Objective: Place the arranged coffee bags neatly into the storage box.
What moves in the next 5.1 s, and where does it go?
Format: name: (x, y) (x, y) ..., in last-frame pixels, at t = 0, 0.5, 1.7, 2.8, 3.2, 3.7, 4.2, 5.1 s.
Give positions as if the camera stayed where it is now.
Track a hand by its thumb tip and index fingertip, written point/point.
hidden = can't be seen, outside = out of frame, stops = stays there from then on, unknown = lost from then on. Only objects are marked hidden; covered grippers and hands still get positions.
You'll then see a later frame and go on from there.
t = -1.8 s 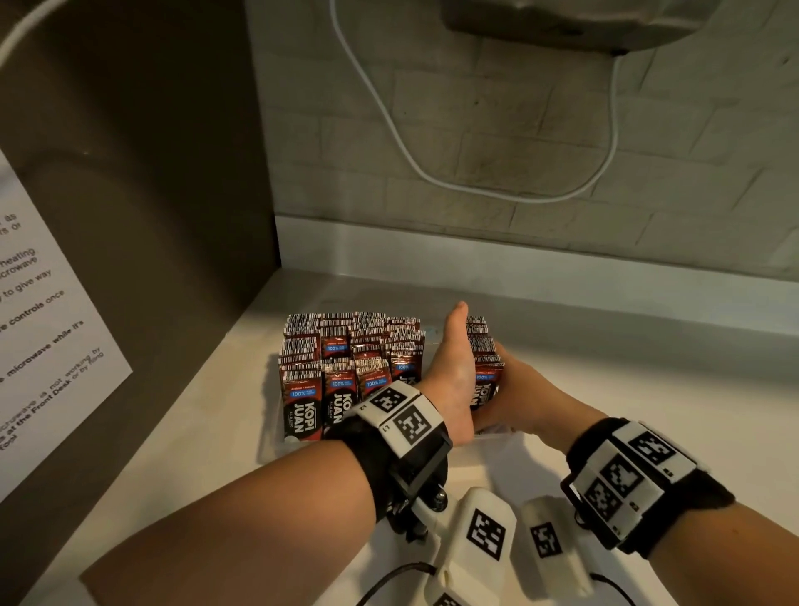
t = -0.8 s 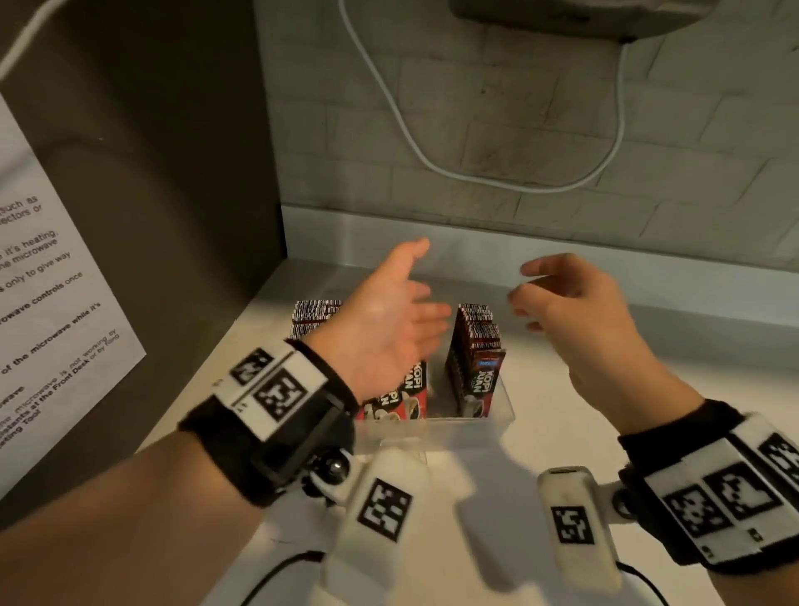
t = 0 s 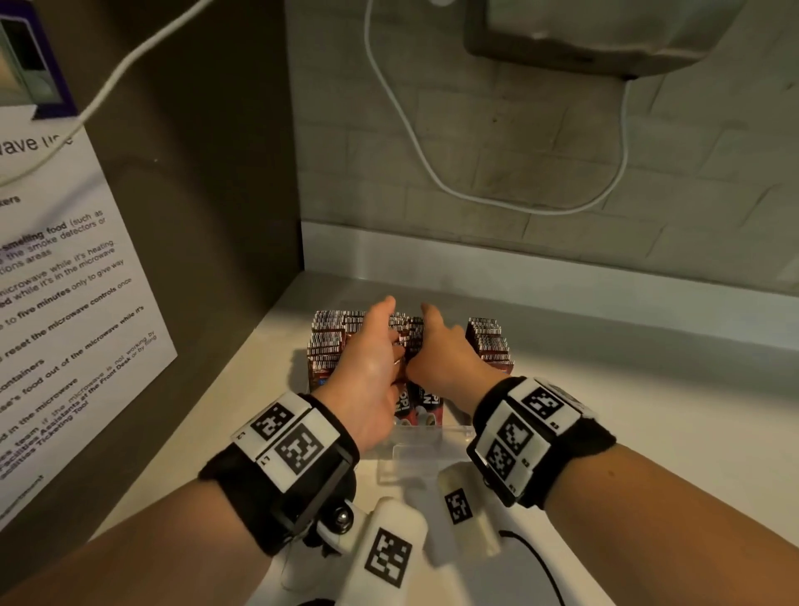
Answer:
small stack of red and black coffee sachets: (416, 369) (424, 375) (430, 349) (442, 342) (443, 342) (442, 341) (440, 341) hidden
left hand: (396, 300)/(399, 328) (398, 306)/(395, 335) (420, 302)/(464, 336) (441, 301)/(454, 344) (442, 299)/(439, 340) (439, 300)/(444, 329) (439, 299)/(447, 331) (352, 273)/(371, 290)
right hand: (415, 365)/(421, 305) (428, 357)/(428, 325) (416, 350)/(424, 330) (422, 360)/(466, 310) (427, 369)/(462, 307) (426, 365)/(458, 308) (428, 361)/(453, 300) (407, 361)/(417, 291)

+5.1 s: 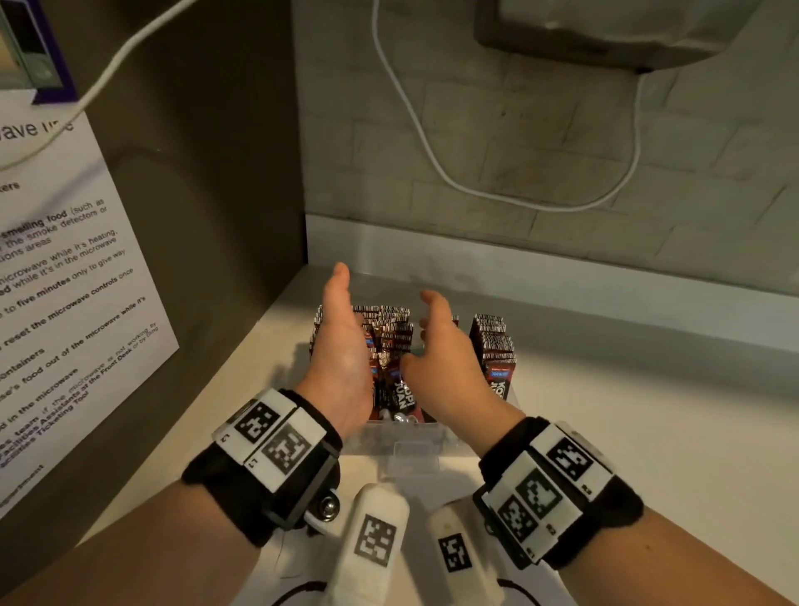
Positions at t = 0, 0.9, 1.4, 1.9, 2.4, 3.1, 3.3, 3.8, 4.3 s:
stack of red and black coffee sachets: (395, 354) (391, 359) (397, 351) (403, 347) stops
left hand: (355, 267)/(375, 285) (381, 309)/(418, 340) (383, 301)/(397, 332) (392, 299)/(393, 339) (392, 300)/(410, 343) (390, 289)/(405, 340) (389, 287)/(400, 340) (388, 293)/(389, 339) (386, 289)/(387, 337)
right hand: (410, 357)/(421, 286) (408, 382)/(409, 349) (402, 384)/(422, 308) (401, 384)/(417, 327) (398, 385)/(403, 333) (399, 385)/(410, 332) (402, 384)/(408, 333) (404, 381)/(410, 324) (400, 376)/(403, 331)

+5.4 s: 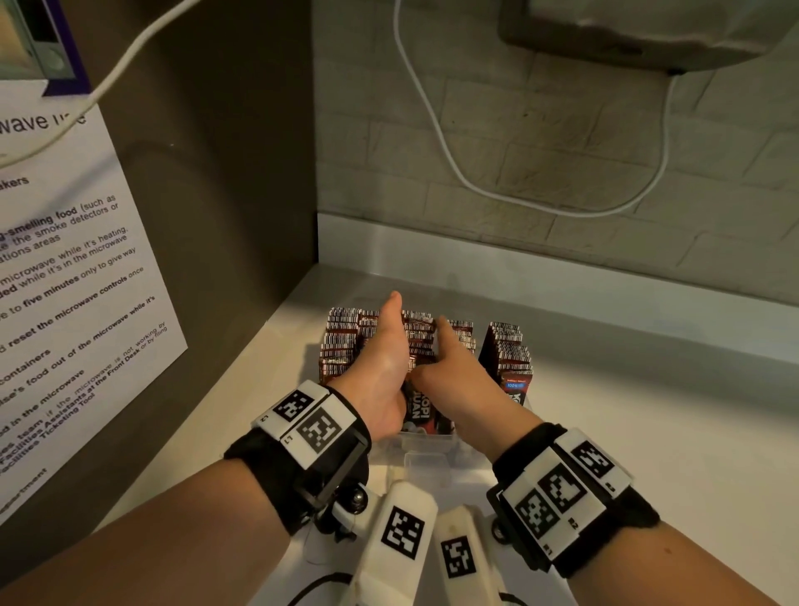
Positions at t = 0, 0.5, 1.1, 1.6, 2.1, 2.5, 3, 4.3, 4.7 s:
stack of red and black coffee sachets: (508, 360) (508, 360) (508, 360) (508, 360) (508, 360) (508, 360) (508, 360) (507, 376) (521, 374)
small stack of red and black coffee sachets: (463, 336) (463, 336) (463, 336) (463, 336) (467, 367) (464, 355) (459, 343) (458, 350) (458, 350)
left hand: (399, 292)/(401, 333) (407, 291)/(407, 336) (398, 284)/(397, 315) (397, 279)/(422, 304) (461, 299)/(471, 347) (453, 301)/(496, 349) (445, 304)/(491, 346) (480, 311)/(514, 357) (497, 308)/(551, 356)
right hand: (417, 376)/(439, 312) (418, 373)/(431, 321) (425, 361)/(442, 304) (503, 338)/(494, 303) (464, 393)/(457, 363) (469, 389)/(469, 364) (463, 382)/(449, 355) (511, 400)/(491, 368) (522, 414)/(502, 374)

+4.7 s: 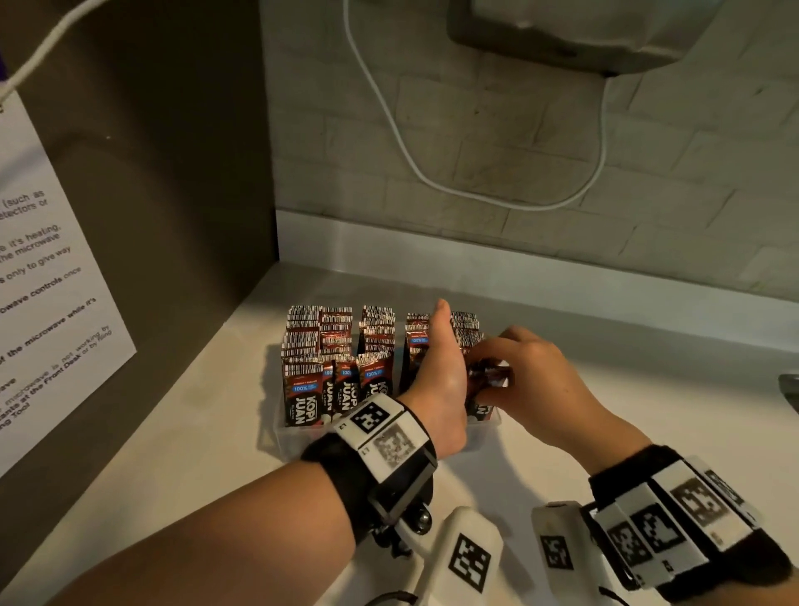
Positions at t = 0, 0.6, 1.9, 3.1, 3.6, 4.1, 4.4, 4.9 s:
small stack of red and black coffee sachets: (417, 342) (417, 342) (417, 342) (419, 353) (397, 291) (401, 333) (393, 367) (401, 359)
left hand: (452, 298)/(504, 342) (461, 284)/(490, 331) (348, 282)/(364, 292) (339, 289)/(350, 294) (403, 328)/(415, 272) (402, 371)/(377, 304) (357, 315)/(392, 332) (372, 288)/(389, 309)
right hand: (479, 398)/(460, 361) (470, 407)/(458, 346) (414, 382)/(407, 285) (418, 380)/(422, 353) (383, 309)/(376, 255) (389, 358)/(381, 328) (387, 379)/(378, 350) (392, 391)/(402, 359)

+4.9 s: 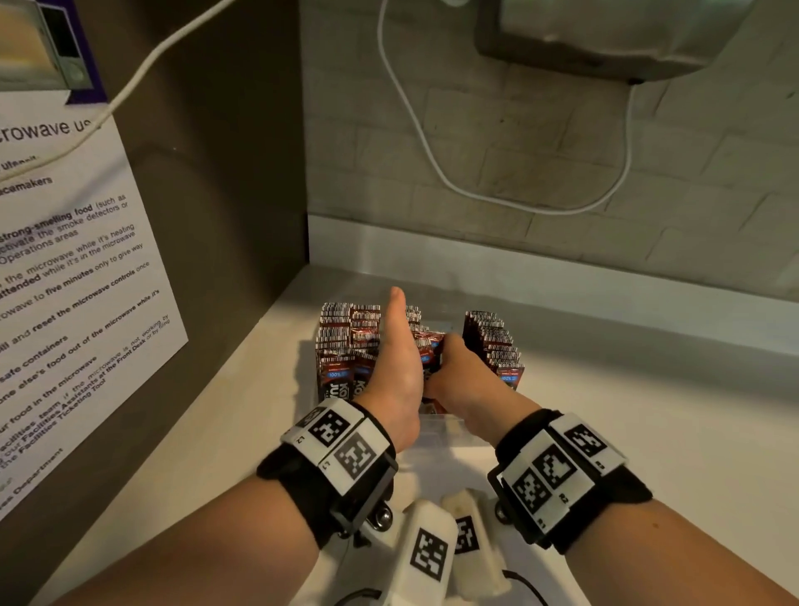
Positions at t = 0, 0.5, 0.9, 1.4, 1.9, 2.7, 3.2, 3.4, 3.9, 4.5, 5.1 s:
small stack of red and black coffee sachets: (429, 352) (428, 348) (420, 356) (444, 353) (445, 355) (451, 383) (451, 383) (451, 383) (453, 380) (455, 380) (448, 371)
stack of red and black coffee sachets: (413, 319) (414, 316) (415, 323) (444, 320) (443, 326) (443, 326) (442, 326) (442, 325) (444, 333) stops
left hand: (403, 285)/(417, 307) (401, 284)/(413, 317) (396, 284)/(441, 329) (430, 291)/(472, 328) (428, 296)/(466, 325) (439, 330)/(427, 320) (441, 313)/(455, 332) (437, 316)/(441, 324) (434, 307)/(471, 337) (442, 297)/(469, 325) (445, 285)/(479, 313)
right hand: (418, 385)/(428, 355) (422, 394)/(405, 384) (428, 404)/(401, 376) (438, 395)/(434, 353) (427, 386)/(436, 350) (450, 304)/(412, 335) (452, 298)/(415, 335) (449, 297)/(412, 335) (455, 301)/(417, 331) (453, 298)/(419, 325) (453, 259)/(438, 287)

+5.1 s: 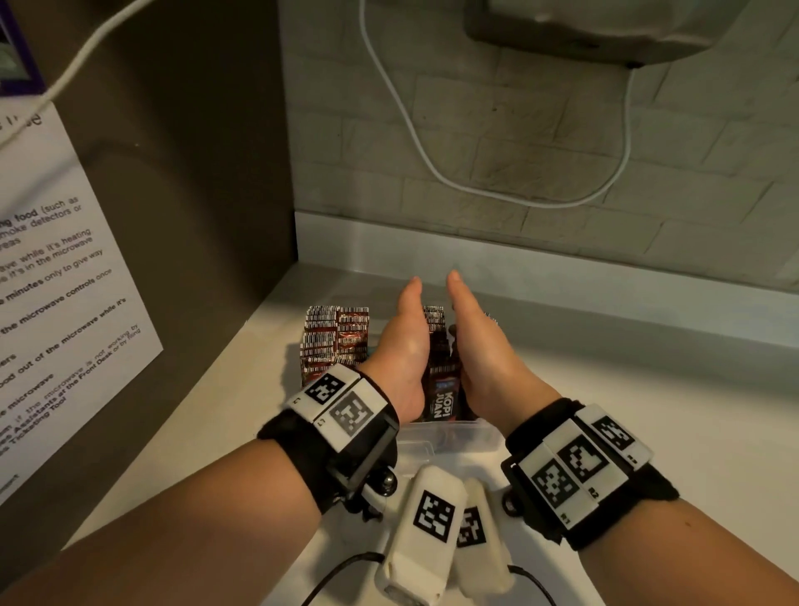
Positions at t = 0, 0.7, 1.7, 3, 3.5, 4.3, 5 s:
stack of red and black coffee sachets: (353, 337) (351, 359) (355, 345) (359, 345) (357, 343) (382, 329) (380, 334)
left hand: (434, 287)/(471, 316) (319, 373)/(313, 318) (327, 424)/(322, 341) (320, 391)/(297, 318) (316, 384)/(312, 315) (363, 314)/(375, 304) (368, 287)/(387, 329)
right hand: (441, 260)/(428, 288) (362, 372)/(356, 386) (347, 398)/(367, 360) (342, 390)/(375, 321) (346, 396)/(364, 336) (360, 369)/(391, 314) (348, 369)/(391, 326)

